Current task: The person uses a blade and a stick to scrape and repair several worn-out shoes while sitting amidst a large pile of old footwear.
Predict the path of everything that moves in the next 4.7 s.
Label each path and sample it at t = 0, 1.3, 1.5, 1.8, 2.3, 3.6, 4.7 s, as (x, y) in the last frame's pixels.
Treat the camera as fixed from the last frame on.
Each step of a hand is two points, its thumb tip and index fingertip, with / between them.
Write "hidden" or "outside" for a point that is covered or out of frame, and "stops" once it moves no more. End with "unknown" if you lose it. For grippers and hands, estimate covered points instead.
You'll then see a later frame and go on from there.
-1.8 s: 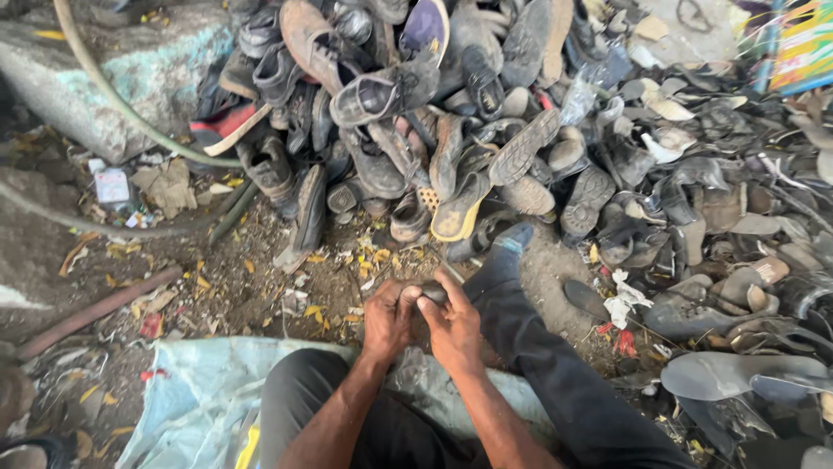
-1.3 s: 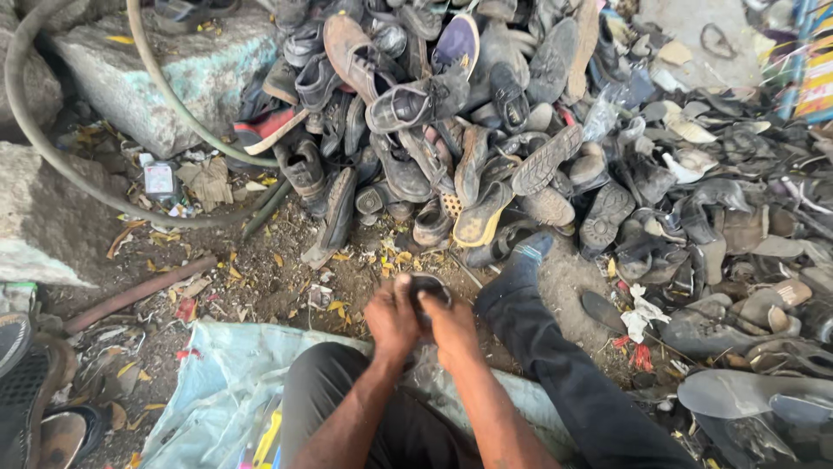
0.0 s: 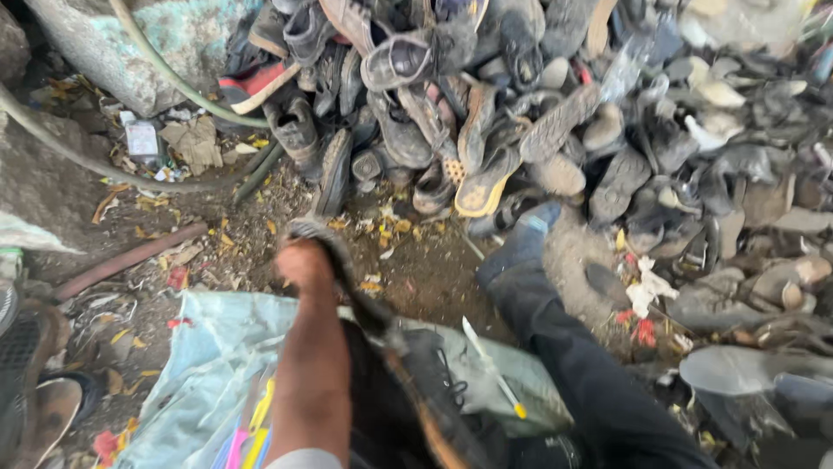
knife with yellow-banded handle: (495, 371) (495, 371) (495, 371) (495, 371) (495, 371) (560, 345) (494, 304)
dusty black lace-up shoe: (436, 391) (428, 334) (446, 330) (511, 402) hidden hidden hidden
long black shoe sole: (332, 261) (388, 230) (391, 249) (372, 216) (256, 296) hidden hidden
small black shoe: (332, 176) (332, 176) (332, 176) (332, 176) (332, 176) (400, 261) (433, 286)
left hand: (305, 239)/(303, 252) (428, 270)/(405, 270) (416, 263)/(401, 268) (396, 243)/(392, 243) (225, 347)/(230, 333) (407, 307)/(395, 279) (398, 277)/(394, 280)
right hand: (480, 444)/(484, 418) (425, 337)/(439, 325) (428, 352)/(445, 337) (441, 454)/(454, 423) (529, 414)/(540, 391) (508, 385)/(514, 389) (478, 328)/(481, 310)

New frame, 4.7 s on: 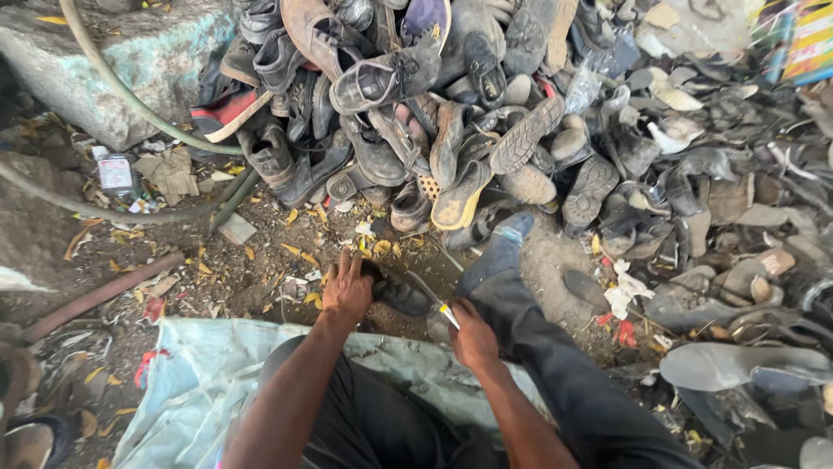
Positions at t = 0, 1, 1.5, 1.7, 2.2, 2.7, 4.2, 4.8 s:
knife with yellow-banded handle: (442, 309) (488, 363) (489, 350) (480, 350) (466, 325) (463, 341) (447, 343) (436, 366)
small black shoe: (394, 292) (455, 360) (471, 343) (463, 326) (476, 275) (497, 292) (501, 306) (478, 327)
left hand: (370, 283)/(367, 286) (442, 317)/(435, 308) (442, 320)/(442, 307) (441, 322)/(435, 314) (437, 325)/(437, 319) (437, 324)/(436, 326) (442, 324)/(437, 316) (443, 321)/(442, 316)
right hand: (455, 325)/(457, 307) (496, 377)/(487, 381) (479, 372)/(490, 360) (478, 369)/(484, 354) (466, 357)/(467, 331) (467, 368)/(473, 348) (439, 353)/(438, 361) (426, 369)/(432, 361)

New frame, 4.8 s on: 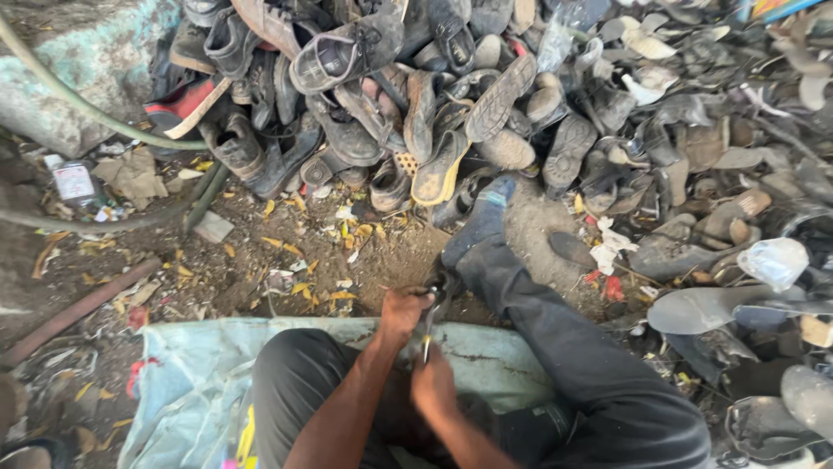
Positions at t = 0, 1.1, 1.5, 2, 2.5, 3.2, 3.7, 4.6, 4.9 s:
knife with yellow-banded handle: (427, 340) (412, 332) (446, 362) (479, 357) (491, 341) (485, 353) (477, 347) (483, 349) (474, 327)
small black shoe: (433, 293) (436, 293) (436, 301) (460, 300) (443, 296) (442, 290) (433, 289) (415, 297) (426, 292)
left hand: (432, 296)/(431, 292) (428, 288)/(428, 286) (412, 304)/(426, 293) (453, 336)/(451, 329) (475, 331)/(470, 319) (475, 309)/(469, 306) (470, 293)/(466, 293) (451, 296)/(445, 287) (452, 293)/(449, 285)
right hand: (418, 344)/(424, 336) (406, 333)/(404, 333) (442, 369)/(438, 366) (479, 370)/(479, 362) (491, 355)/(489, 346) (482, 365)/(481, 366) (473, 355)/(477, 353) (480, 365)/(486, 353) (474, 344)/(475, 338)

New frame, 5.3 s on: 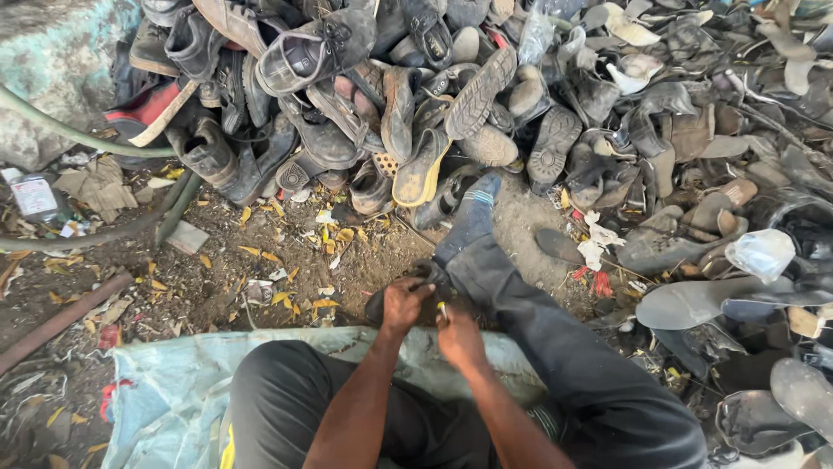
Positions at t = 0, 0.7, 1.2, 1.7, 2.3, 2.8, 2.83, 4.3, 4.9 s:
knife with yellow-banded handle: (441, 309) (425, 333) (427, 348) (448, 339) (439, 316) (431, 343) (428, 350) (435, 284) (431, 298)
small black shoe: (406, 294) (410, 287) (405, 278) (419, 275) (417, 273) (424, 293) (423, 293) (411, 300) (404, 301)
left hand: (430, 290)/(425, 285) (408, 283)/(408, 276) (418, 292)/(408, 272) (429, 281)/(412, 272) (428, 281)/(417, 273) (422, 273)/(410, 271) (421, 272)/(409, 272) (409, 276)/(393, 261) (400, 282)/(395, 288)
right hand: (437, 322)/(440, 315) (423, 343)/(425, 334) (429, 375)/(433, 358) (446, 356)/(453, 342) (438, 330)/(440, 332) (424, 355)/(426, 355) (422, 359)/(425, 359) (439, 295)/(440, 283) (436, 313)/(437, 294)

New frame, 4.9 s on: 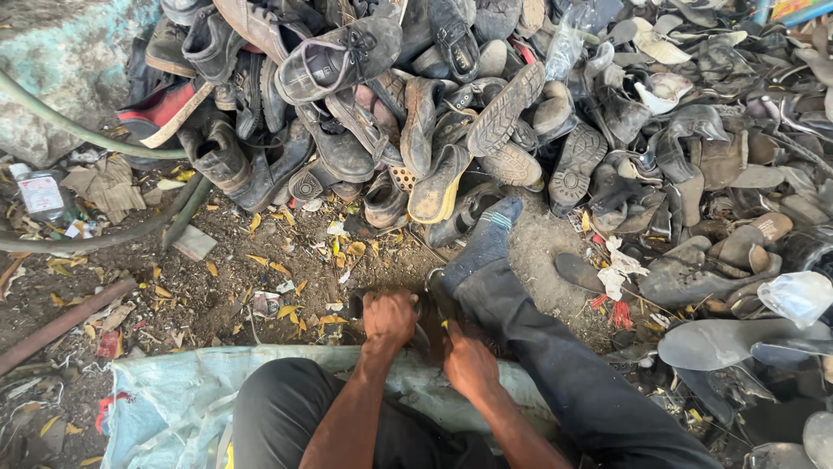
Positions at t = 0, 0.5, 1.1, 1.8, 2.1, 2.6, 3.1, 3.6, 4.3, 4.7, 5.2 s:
knife with yellow-banded handle: (444, 323) (446, 328) (431, 332) (442, 347) (493, 379) (480, 384) (500, 369) (476, 370) (466, 360) (460, 346) (486, 324)
small black shoe: (414, 320) (416, 326) (411, 328) (406, 355) (412, 396) (419, 409) (403, 304) outside stops
small dark shoe sole: hidden hidden (447, 319) (447, 319) (447, 319) (447, 319) (447, 319) (447, 319) (447, 319) (447, 319) (411, 305)
thin brown insole: hidden hidden hidden hidden hidden hidden hidden (445, 309) (414, 296) hidden hidden
left hand: (411, 304)/(406, 310) (412, 312)/(410, 312) (401, 317)/(399, 312) (389, 347)/(388, 341) (411, 396)/(415, 389) (425, 441)/(427, 429) (431, 327)/(430, 320) (447, 325)/(442, 304) (392, 301)/(392, 303) (539, 350)/(545, 316) (380, 320)/(378, 318)
right hand: (448, 340)/(450, 319) (450, 348)/(448, 332) (438, 339)/(438, 336) (455, 368)/(456, 365) (503, 405)/(496, 379) (499, 405)/(481, 387) (512, 398)/(515, 376) (492, 380)/(491, 388) (477, 378)/(477, 373) (478, 367)/(481, 360) (490, 348)/(495, 336)

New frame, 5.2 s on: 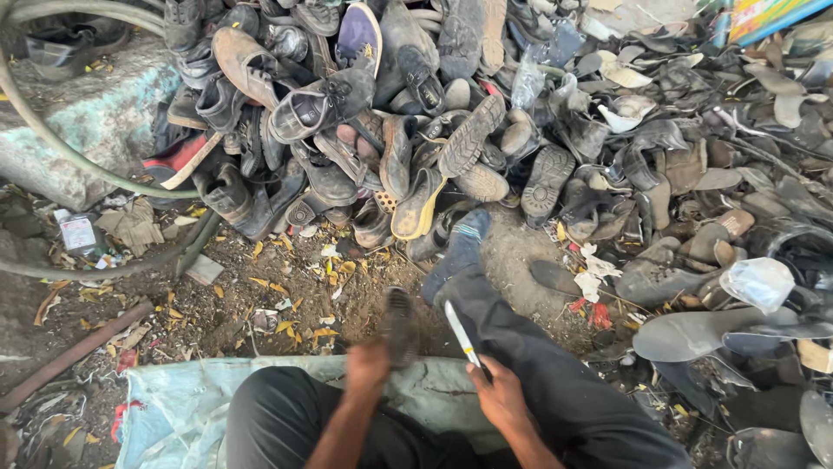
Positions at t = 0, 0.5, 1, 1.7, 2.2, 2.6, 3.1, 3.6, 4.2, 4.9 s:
knife with yellow-banded handle: (465, 343) (440, 355) (434, 372) (437, 363) (430, 375) (436, 355) (445, 363) (445, 364) (441, 364) (426, 343)
tan sandal with perforated strap: (384, 198) (384, 198) (372, 182) (124, 342) (88, 374) (54, 405) outside stops
yellow-edged slipper: (418, 203) (418, 203) (418, 203) (418, 203) (427, 208) (415, 212) (368, 326) (358, 336) (359, 346) (358, 343)
left hand: (370, 344)/(369, 343) (318, 308)/(320, 291) (382, 205)/(379, 209) (179, 385)/(178, 372) (435, 233)/(387, 212) (425, 237)/(382, 225) (374, 361)/(342, 321) (401, 331)/(390, 301) (412, 324)/(399, 311) (402, 318)/(397, 322)
right hand: (468, 365)/(474, 356) (448, 379)/(451, 367) (444, 397)/(446, 381) (445, 390)/(447, 376) (439, 397)/(440, 380) (446, 380)/(450, 367) (450, 388)/(456, 377) (447, 387)/(455, 378) (444, 386)/(451, 375) (426, 362)/(429, 347)

